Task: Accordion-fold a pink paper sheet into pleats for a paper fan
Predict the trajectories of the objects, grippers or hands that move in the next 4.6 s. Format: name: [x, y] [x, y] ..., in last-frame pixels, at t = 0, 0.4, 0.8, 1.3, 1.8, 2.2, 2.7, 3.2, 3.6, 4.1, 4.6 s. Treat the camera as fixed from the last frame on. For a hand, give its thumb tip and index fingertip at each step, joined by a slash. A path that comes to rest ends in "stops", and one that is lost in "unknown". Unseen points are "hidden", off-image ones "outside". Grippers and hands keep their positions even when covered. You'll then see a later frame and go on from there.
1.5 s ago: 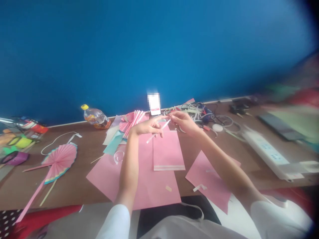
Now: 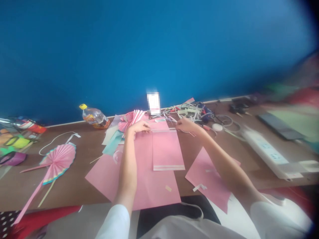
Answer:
small pink paper sheet: [167, 150] [167, 150] [167, 150] [167, 150] [167, 150] [167, 150] [170, 147] [167, 143] stops
left hand: [152, 131]/[151, 132] [154, 135]/[149, 130] [155, 134]/[149, 130] [154, 134]/[150, 130] [153, 134]/[150, 130] [154, 134]/[149, 132] [172, 126]/[173, 125] [171, 121]/[171, 120] [173, 124]/[169, 125] [172, 124]/[168, 127] [173, 127]/[171, 128]

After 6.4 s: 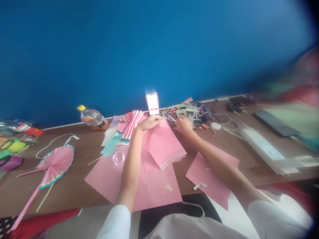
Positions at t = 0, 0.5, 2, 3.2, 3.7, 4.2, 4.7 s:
small pink paper sheet: [165, 145] [165, 143] [173, 135] [161, 128] [159, 139] [156, 122] [159, 127]
left hand: [165, 122]/[164, 126] [166, 121]/[166, 124] [170, 116]/[167, 120] [160, 111]/[157, 107] [170, 128]/[167, 128] [170, 121]/[170, 114] [167, 116]/[168, 117]
right hand: [179, 124]/[178, 124] [179, 126]/[178, 125] [173, 122]/[172, 121] [179, 119]/[179, 120] [169, 124]/[173, 126] [170, 120]/[173, 121] [174, 113]/[175, 118]

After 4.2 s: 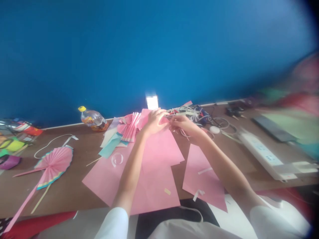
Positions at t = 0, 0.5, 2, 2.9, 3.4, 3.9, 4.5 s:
small pink paper sheet: [156, 125] [158, 130] [162, 139] [159, 145] [163, 143] [162, 145] [161, 146]
left hand: [169, 124]/[170, 117] [167, 119]/[168, 120] [155, 115]/[155, 119] [159, 130]/[162, 127] [167, 122]/[166, 126] stops
right hand: [170, 123]/[172, 124] [173, 115]/[174, 121] [179, 119]/[178, 120] [174, 129]/[174, 131] [174, 124]/[174, 124] [175, 126]/[173, 123] [177, 125]/[174, 127]

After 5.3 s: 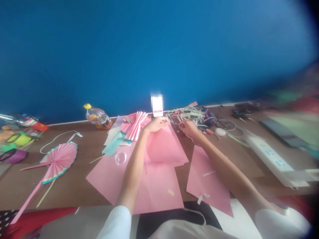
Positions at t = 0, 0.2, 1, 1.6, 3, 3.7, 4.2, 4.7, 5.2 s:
small pink paper sheet: [164, 145] [164, 145] [167, 145] [171, 139] [165, 128] [170, 135] [149, 143] [163, 141] [165, 141]
left hand: [171, 124]/[171, 125] [171, 124]/[171, 125] [171, 131]/[173, 122] [170, 129]/[171, 122] [157, 114]/[153, 116] [172, 124]/[170, 116] [158, 112]/[158, 115] [168, 124]/[167, 125] [170, 125]/[169, 126]
right hand: [181, 127]/[180, 128] [182, 128]/[180, 130] [179, 120]/[178, 122] [180, 119]/[179, 114] [186, 112]/[185, 112] [170, 121]/[168, 121] [202, 123]/[202, 125] unknown

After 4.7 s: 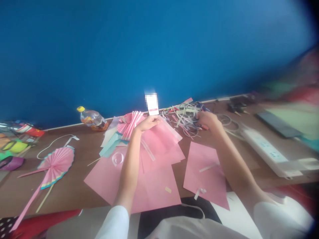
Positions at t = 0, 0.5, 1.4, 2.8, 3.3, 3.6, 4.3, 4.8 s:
small pink paper sheet: [159, 139] [162, 140] [169, 134] [174, 138] [169, 140] [166, 138] [165, 130] [165, 130]
white tape strip: [171, 129] [173, 130] [176, 118] [183, 123] [179, 123] [175, 121] [171, 114] [171, 115]
black-handled scissors: hidden [191, 114] [181, 110] [175, 106] [190, 97] [188, 97] [178, 114] [179, 115]
left hand: [163, 122]/[163, 124] [166, 123]/[165, 124] [167, 115]/[169, 112] [173, 118]/[171, 123] [171, 119]/[170, 121] [169, 116]/[170, 119] [163, 110]/[165, 112] [163, 111]/[165, 113]

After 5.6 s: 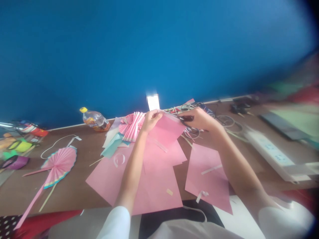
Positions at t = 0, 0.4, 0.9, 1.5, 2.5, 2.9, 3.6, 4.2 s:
left hand: [163, 113]/[164, 115] [162, 113]/[164, 115] [162, 114]/[164, 114] [162, 114]/[164, 115] [165, 115]/[167, 115] [166, 115]/[167, 115] [165, 116]/[164, 119] [165, 116]/[162, 121]

